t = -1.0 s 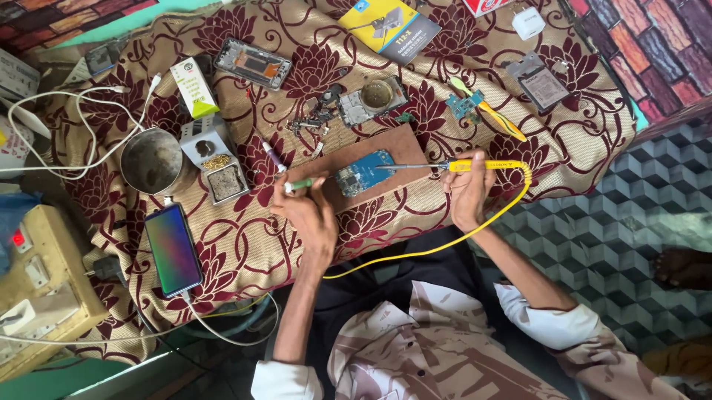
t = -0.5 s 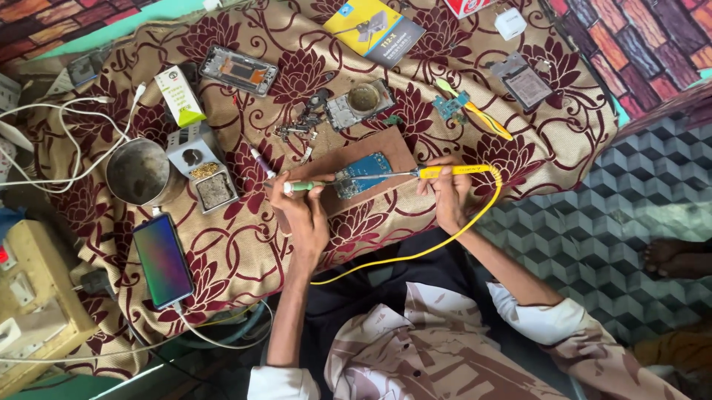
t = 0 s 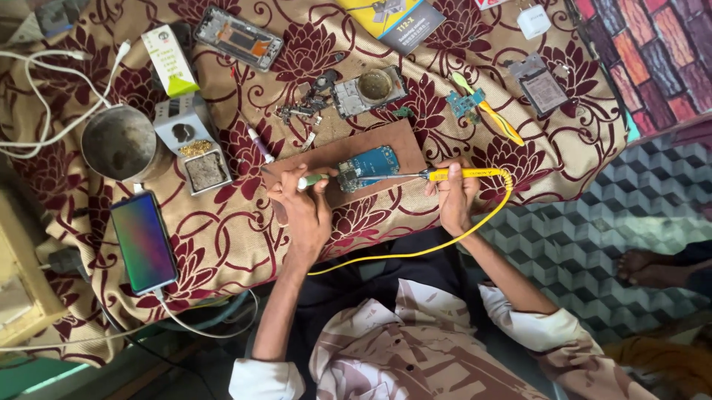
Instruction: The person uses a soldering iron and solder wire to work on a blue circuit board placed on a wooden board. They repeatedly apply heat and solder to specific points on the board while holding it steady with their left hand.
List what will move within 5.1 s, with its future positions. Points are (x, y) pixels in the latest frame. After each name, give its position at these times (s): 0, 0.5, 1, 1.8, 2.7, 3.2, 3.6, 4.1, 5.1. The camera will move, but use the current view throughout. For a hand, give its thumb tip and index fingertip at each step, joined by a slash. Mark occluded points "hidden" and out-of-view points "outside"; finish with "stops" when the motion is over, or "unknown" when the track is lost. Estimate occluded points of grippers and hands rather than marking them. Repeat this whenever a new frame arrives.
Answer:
yellow soldering iron: (438, 174) (430, 177) (428, 181) (422, 183) (424, 184) (428, 182) (425, 183) (422, 183) (431, 177)
left hand: (321, 179)/(308, 169) (318, 176)/(301, 168) (317, 177)/(303, 165) (317, 182)/(305, 171) (318, 179)/(307, 170) (318, 176)/(307, 168) (317, 178)/(306, 170) (318, 178)/(301, 165) (325, 230)/(342, 210)
right hand: (455, 165)/(439, 169) (446, 172)/(433, 172) (443, 174)/(430, 176) (435, 176)/(424, 179) (438, 176)/(427, 181) (440, 174)/(428, 179) (437, 175)/(428, 180) (433, 174)/(425, 179) (448, 167)/(432, 171)

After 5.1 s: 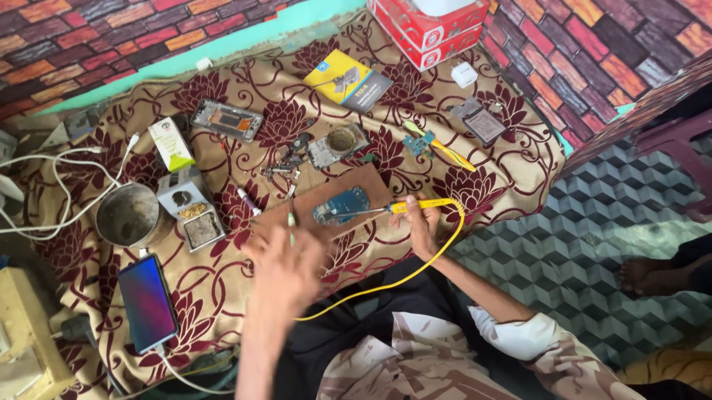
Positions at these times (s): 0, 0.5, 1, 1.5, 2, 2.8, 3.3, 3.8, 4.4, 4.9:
yellow soldering iron: (398, 208) (399, 208) (403, 205) (417, 167) (381, 146) (410, 194) (407, 195) (409, 195) (398, 206) (399, 206)
green and white precision screwdriver: (291, 227) (291, 227) (291, 227) (291, 227) (291, 227) (281, 223) (292, 218) (293, 210) (300, 212) (304, 230)
left hand: (306, 263)/(319, 243) (474, 377)/(497, 365) outside (312, 257)/(314, 228) (293, 267)/(293, 257) (268, 221)/(276, 215) (277, 216)/(285, 207) (280, 209)/(290, 203) (289, 209)/(298, 204) (289, 250)/(309, 229)
right hand: (411, 197)/(399, 203) (412, 197)/(400, 202) (416, 193)/(400, 198) (419, 166)/(417, 158) (374, 146)/(373, 139) (425, 179)/(406, 184) (418, 185)/(401, 185) (421, 185)/(404, 184) (407, 195)/(393, 198) (402, 196)/(395, 200)

